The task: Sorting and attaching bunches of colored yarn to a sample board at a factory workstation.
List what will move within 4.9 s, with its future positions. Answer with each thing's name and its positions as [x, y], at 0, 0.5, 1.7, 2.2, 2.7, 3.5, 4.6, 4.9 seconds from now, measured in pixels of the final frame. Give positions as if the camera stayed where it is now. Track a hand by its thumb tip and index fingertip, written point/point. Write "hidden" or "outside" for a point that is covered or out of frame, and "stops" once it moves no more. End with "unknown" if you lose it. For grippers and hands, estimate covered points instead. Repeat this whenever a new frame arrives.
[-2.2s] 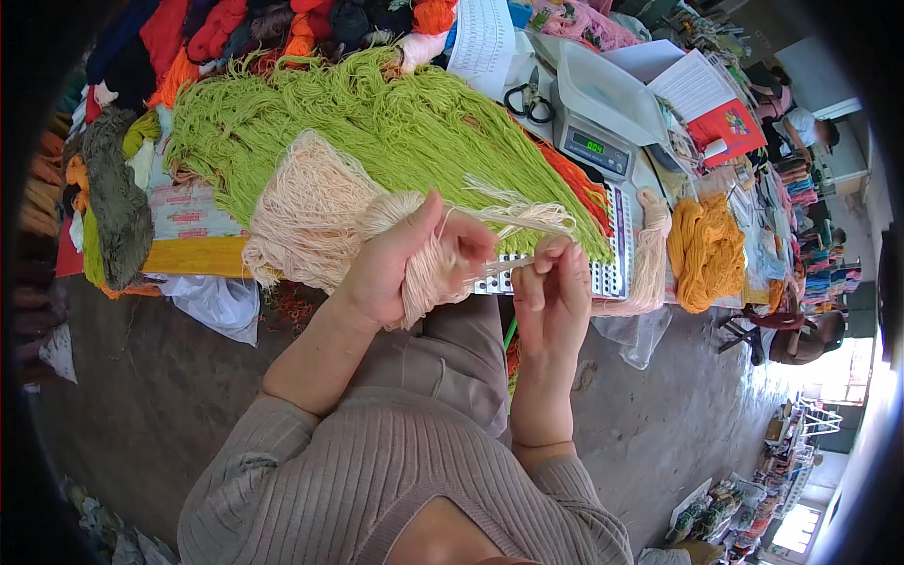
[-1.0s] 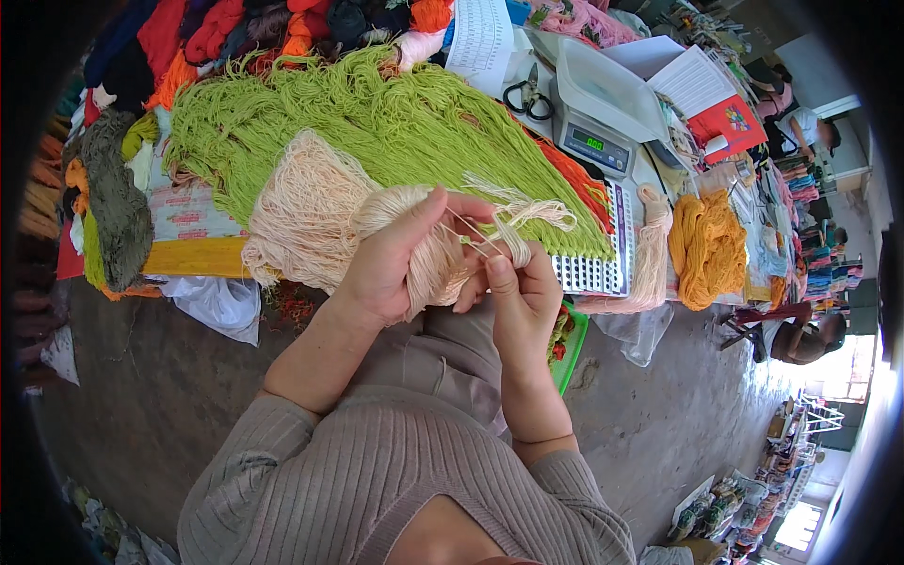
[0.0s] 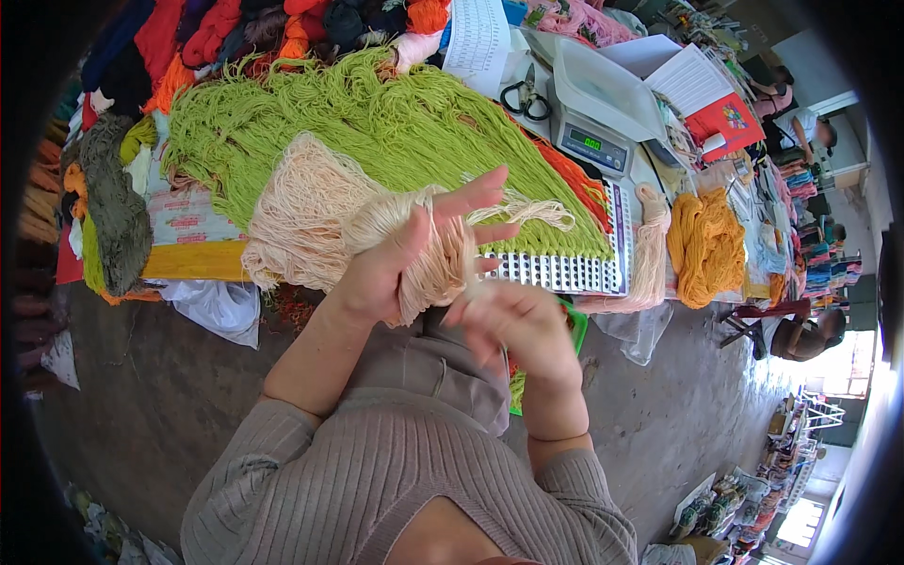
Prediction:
left hand: [410, 201]/[496, 191] [416, 201]/[487, 226] [409, 181]/[465, 217] [406, 182]/[460, 223] [439, 203]/[490, 203] [425, 196]/[471, 207] [447, 210]/[496, 222] [438, 201]/[485, 217]
right hand: [472, 301]/[456, 319] [499, 279]/[499, 265] [534, 263]/[515, 277] [469, 320]/[446, 323] [480, 259]/[471, 252] [494, 266]/[484, 271] [456, 257]/[453, 248] [471, 259]/[467, 253]

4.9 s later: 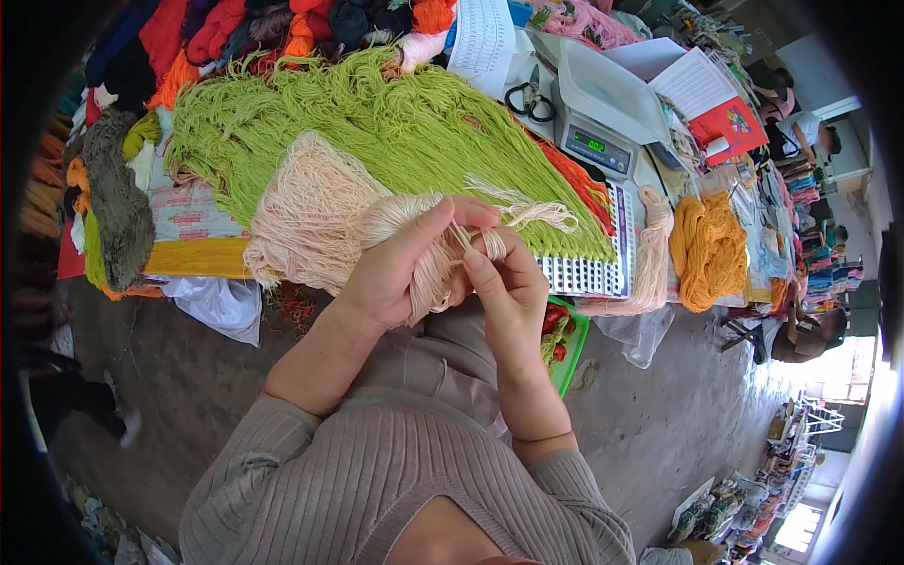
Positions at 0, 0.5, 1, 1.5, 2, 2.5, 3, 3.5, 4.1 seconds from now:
large pale peach yarn skein: [376, 225] [367, 219] [365, 216] [369, 214] [363, 209] [364, 233] [357, 222] [359, 216] [357, 213]
left hand: [440, 201]/[487, 218] [425, 186]/[472, 200] [420, 185]/[466, 203] [407, 181]/[500, 211] [391, 174]/[501, 192] [462, 229]/[514, 241] [421, 194]/[475, 211] [403, 187]/[469, 198] [382, 186]/[463, 192]
right hand: [473, 260]/[468, 253] [499, 260]/[488, 264] [491, 260]/[479, 267] [594, 227]/[574, 224] [496, 305]/[491, 296] [465, 268]/[467, 260] [516, 267]/[504, 271] [525, 265]/[512, 271] [511, 270]/[505, 267]

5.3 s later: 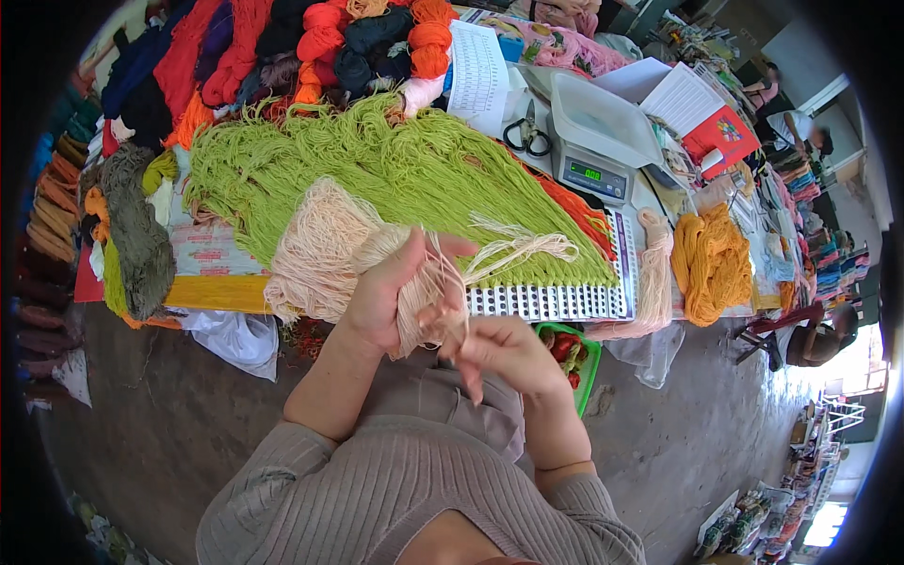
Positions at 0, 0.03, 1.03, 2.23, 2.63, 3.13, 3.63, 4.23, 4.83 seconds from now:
left hand: [404, 228]/[469, 251] [407, 230]/[470, 258] [430, 244]/[483, 261] [406, 245]/[499, 231] [382, 224]/[457, 239] [419, 234]/[482, 248] [402, 226]/[463, 240] [404, 223]/[466, 245] [419, 234]/[472, 278]
right hand: [471, 340]/[457, 347] [462, 354]/[447, 365] [476, 294]/[470, 298] [556, 247]/[528, 256] [503, 317]/[498, 310] [475, 303]/[477, 293] [511, 291]/[500, 303] [514, 295]/[501, 305] [495, 336]/[474, 341]

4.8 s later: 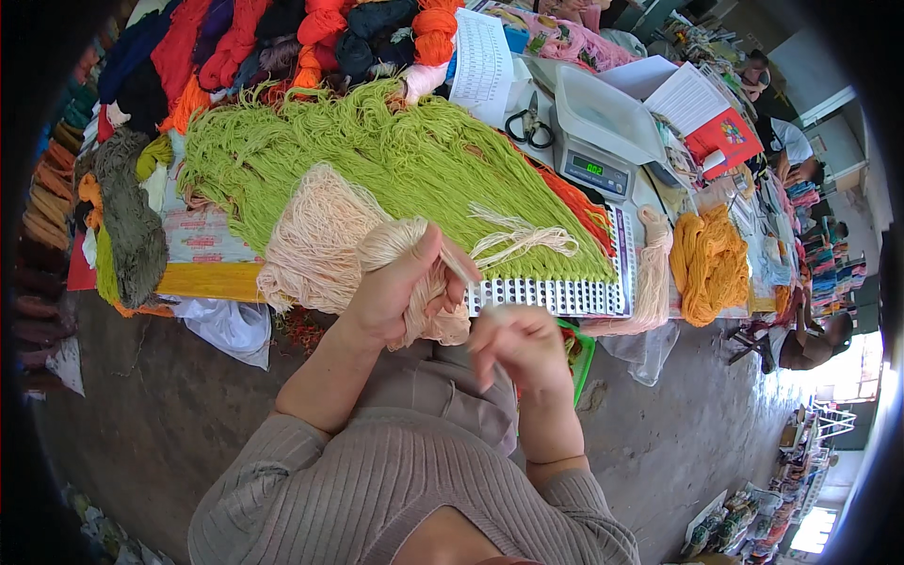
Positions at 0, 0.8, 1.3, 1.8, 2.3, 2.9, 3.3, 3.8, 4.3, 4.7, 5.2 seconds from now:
left hand: [419, 224]/[472, 271] [427, 227]/[492, 250] [415, 216]/[475, 251] [433, 232]/[496, 261] [437, 226]/[497, 256] [420, 228]/[472, 264] [383, 216]/[471, 244] [423, 229]/[497, 225] [434, 242]/[517, 253] [423, 232]/[491, 258] [430, 227]/[491, 246]
right hand: [496, 332]/[474, 336] [480, 289]/[472, 290] [480, 298]/[464, 304] [496, 280]/[484, 277] [482, 289]/[480, 286] [475, 322]/[464, 329] [578, 252]/[565, 250] [494, 343]/[476, 345] [477, 359]/[468, 359] [523, 303]/[523, 286] [490, 302]/[492, 301]

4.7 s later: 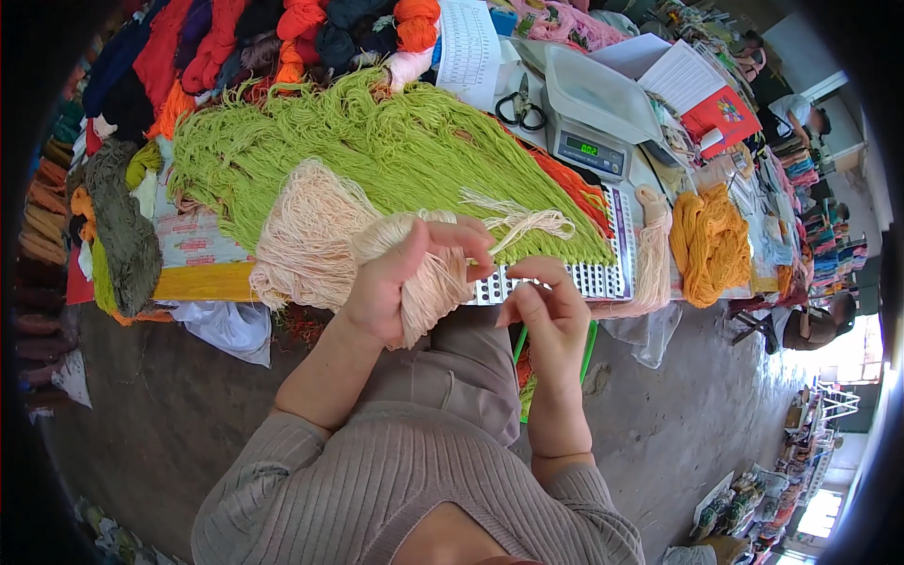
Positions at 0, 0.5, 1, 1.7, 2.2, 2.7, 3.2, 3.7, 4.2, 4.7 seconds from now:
left hand: [408, 221]/[480, 245] [416, 215]/[481, 232] [411, 213]/[472, 229] [413, 212]/[482, 234] [412, 210]/[482, 236] [430, 216]/[506, 246] [434, 226]/[504, 249] [414, 213]/[472, 235] [411, 208]/[469, 236] [387, 212]/[481, 250]
right hand: [518, 290]/[517, 272] [482, 290]/[484, 289] [521, 284]/[505, 294] [493, 296]/[484, 301] [484, 300]/[471, 307] [536, 272]/[512, 278] [486, 288]/[483, 287] [510, 285]/[499, 290] [500, 288]/[490, 296] [581, 246]/[565, 249]

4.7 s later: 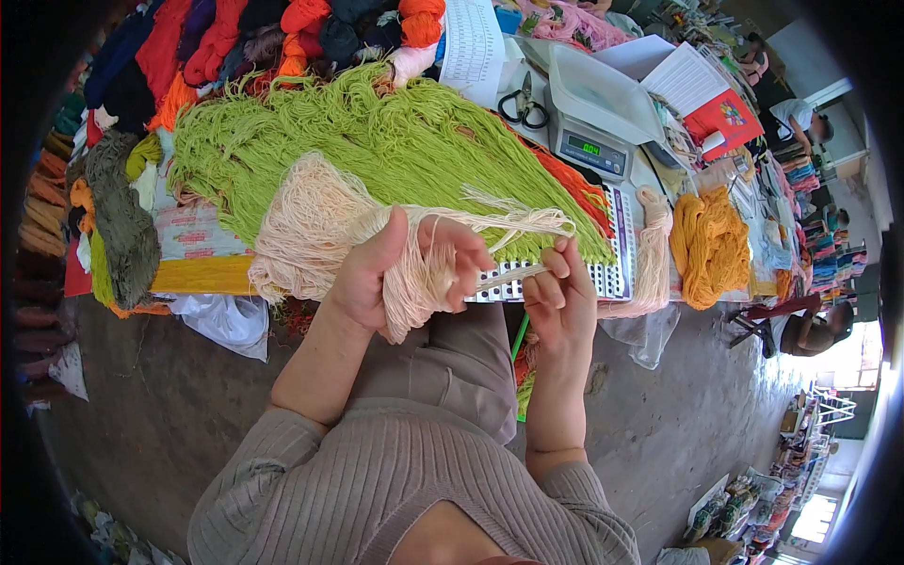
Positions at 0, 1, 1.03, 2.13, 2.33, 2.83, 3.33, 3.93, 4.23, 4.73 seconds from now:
large pale peach yarn skein: [362, 226] [373, 242] [374, 236] [354, 221] [355, 215] [362, 220] [360, 219] [359, 220] [375, 240] [371, 235]
left hand: [387, 205]/[481, 245] [434, 225]/[496, 241] [437, 229]/[498, 242] [400, 180]/[467, 199] [404, 173]/[471, 196] [406, 180]/[474, 200] [412, 177]/[479, 199] [417, 184]/[491, 242] [448, 211]/[510, 235] [439, 204]/[503, 233]
right hand: [580, 243]/[564, 246] [450, 275]/[453, 254] [448, 275]/[452, 256] [519, 262]/[505, 269] [519, 258]/[506, 265] [518, 267]/[509, 266] [530, 269]/[518, 270] [597, 247]/[574, 251] [463, 266]/[461, 259] [493, 258]/[475, 258]

